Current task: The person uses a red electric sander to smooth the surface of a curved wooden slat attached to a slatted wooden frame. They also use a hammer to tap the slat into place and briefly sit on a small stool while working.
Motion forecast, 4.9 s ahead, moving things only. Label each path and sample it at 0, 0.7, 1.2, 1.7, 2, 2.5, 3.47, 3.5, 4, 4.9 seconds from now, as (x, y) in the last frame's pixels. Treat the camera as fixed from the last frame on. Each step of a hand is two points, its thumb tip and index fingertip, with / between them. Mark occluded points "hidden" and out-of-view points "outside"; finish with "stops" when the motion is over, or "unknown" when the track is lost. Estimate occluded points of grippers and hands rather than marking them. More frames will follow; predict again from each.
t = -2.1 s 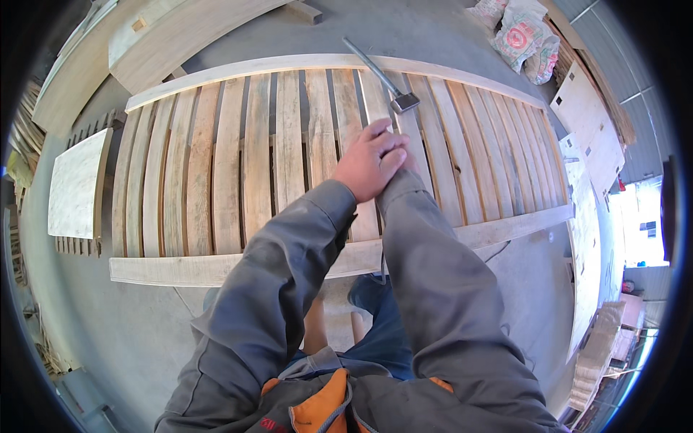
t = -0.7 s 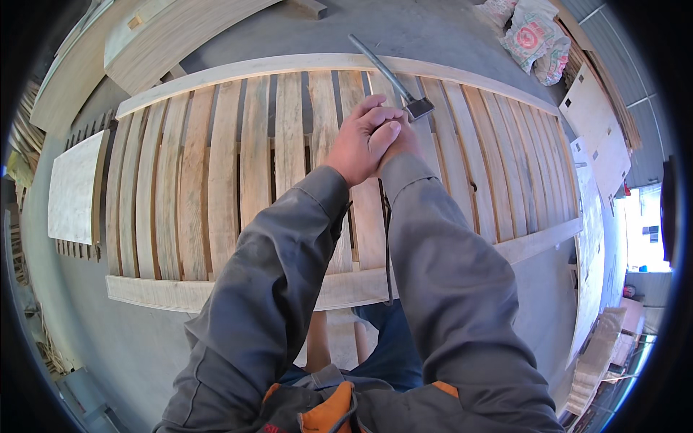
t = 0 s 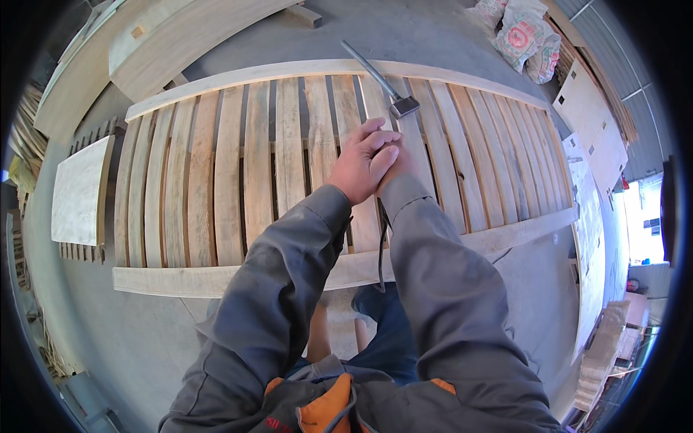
red electric sander with black cord: hidden hidden (374, 166) (357, 135) (352, 130) (368, 180) (375, 179) (373, 177) (366, 144) (373, 129)
left hand: (393, 151)/(395, 138) (397, 201)/(401, 181) (395, 130)/(399, 118) (380, 90)/(386, 84) (375, 87)/(380, 81) (393, 147)/(397, 133) (388, 164)/(392, 143) (387, 159)/(391, 138) (384, 117)/(388, 99) (390, 104)/(393, 87)
right hand: (371, 167)/(370, 144) (375, 203)/(374, 179) (371, 146)/(374, 121) (357, 108)/(362, 88) (351, 104)/(353, 85) (365, 161)/(372, 131) (362, 168)/(366, 147) (361, 164)/(365, 143) (358, 125)/(363, 101) (365, 111)/(370, 91)

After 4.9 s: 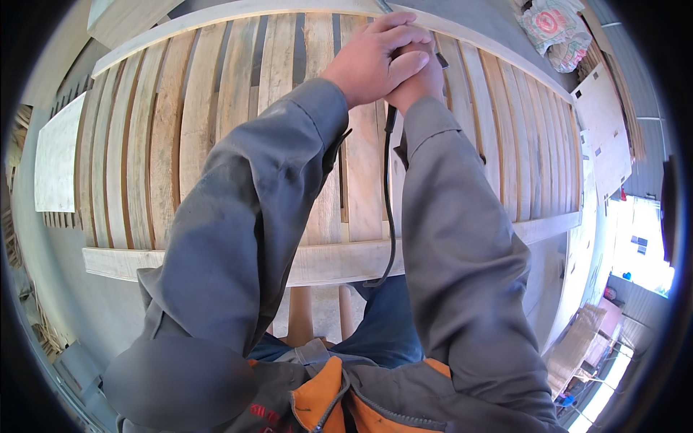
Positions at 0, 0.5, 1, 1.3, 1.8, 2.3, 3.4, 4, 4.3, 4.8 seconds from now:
red electric sander with black cord: (390, 87) (399, 129) (381, 195) (385, 166) (388, 105) (386, 69) (386, 128) (383, 184) (380, 213) (388, 125)
left hand: (421, 59)/(428, 38) (431, 110)/(438, 84) (429, 201)/(432, 164) (430, 167)/(431, 133) (423, 74)/(423, 54) (417, 34)/(415, 21) (421, 107)/(427, 78) (420, 206)/(426, 171) (411, 199)/(420, 163) (424, 99)/(426, 76)
right hand: (381, 62)/(390, 38) (386, 101)/(394, 78) (378, 175)/(379, 139) (381, 142)/(378, 118) (374, 88)/(380, 54) (371, 56)/(379, 22) (368, 93)/(381, 65) (374, 177)/(380, 146) (368, 175)/(377, 142) (380, 105)/(386, 82)

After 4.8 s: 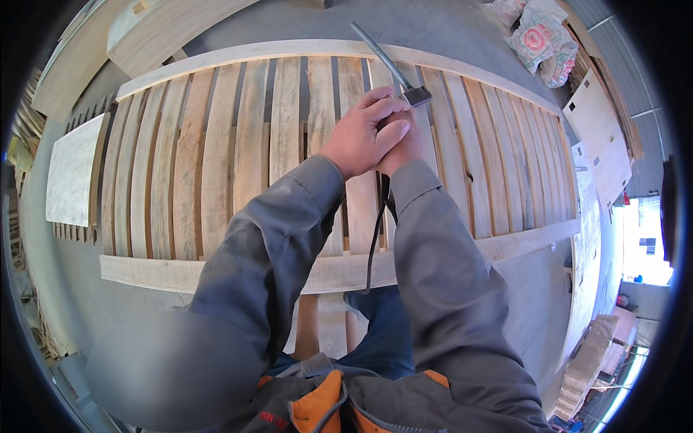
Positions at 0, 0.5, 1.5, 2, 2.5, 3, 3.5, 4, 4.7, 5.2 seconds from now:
red electric sander with black cord: (377, 152) (364, 142) (341, 230) (327, 176) (326, 131) (319, 101) (320, 119) (327, 162) (338, 239) (330, 225)
left hand: (402, 127)/(404, 107) (390, 106)/(393, 91) (368, 220)/(363, 186) (347, 153)/(344, 126) (345, 94)/(343, 78) (341, 56)/(342, 51) (345, 75)/(345, 64) (348, 133)/(346, 110) (354, 229)/(354, 196) (349, 209)/(347, 177)
right hand: (370, 136)/(375, 116) (358, 122)/(368, 96) (328, 208)/(329, 182) (318, 162)/(321, 137) (319, 126)/(321, 84) (319, 80)/(322, 55) (319, 94)/(326, 67) (320, 151)/(325, 119) (332, 210)/(335, 190) (325, 202)/(326, 181)

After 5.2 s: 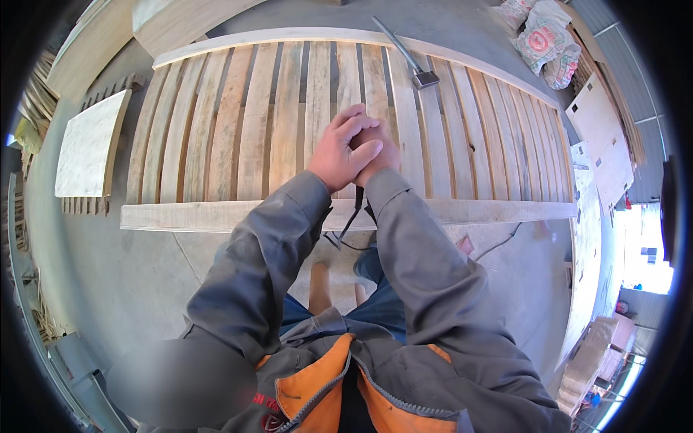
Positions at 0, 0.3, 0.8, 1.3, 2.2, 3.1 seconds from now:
red electric sander with black cord: (356, 168) (356, 138) (350, 112) (347, 89) (348, 88) (354, 160)
left hand: (376, 145)/(374, 123) (374, 114)/(372, 96) (370, 76)/(368, 65) (371, 50)/(369, 45) (371, 53)/(371, 45) (375, 132)/(376, 112)
right hand: (351, 153)/(352, 137) (347, 127)/(350, 108) (344, 94)/(349, 70) (343, 68)/(350, 47) (347, 67)/(352, 48) (348, 143)/(357, 120)

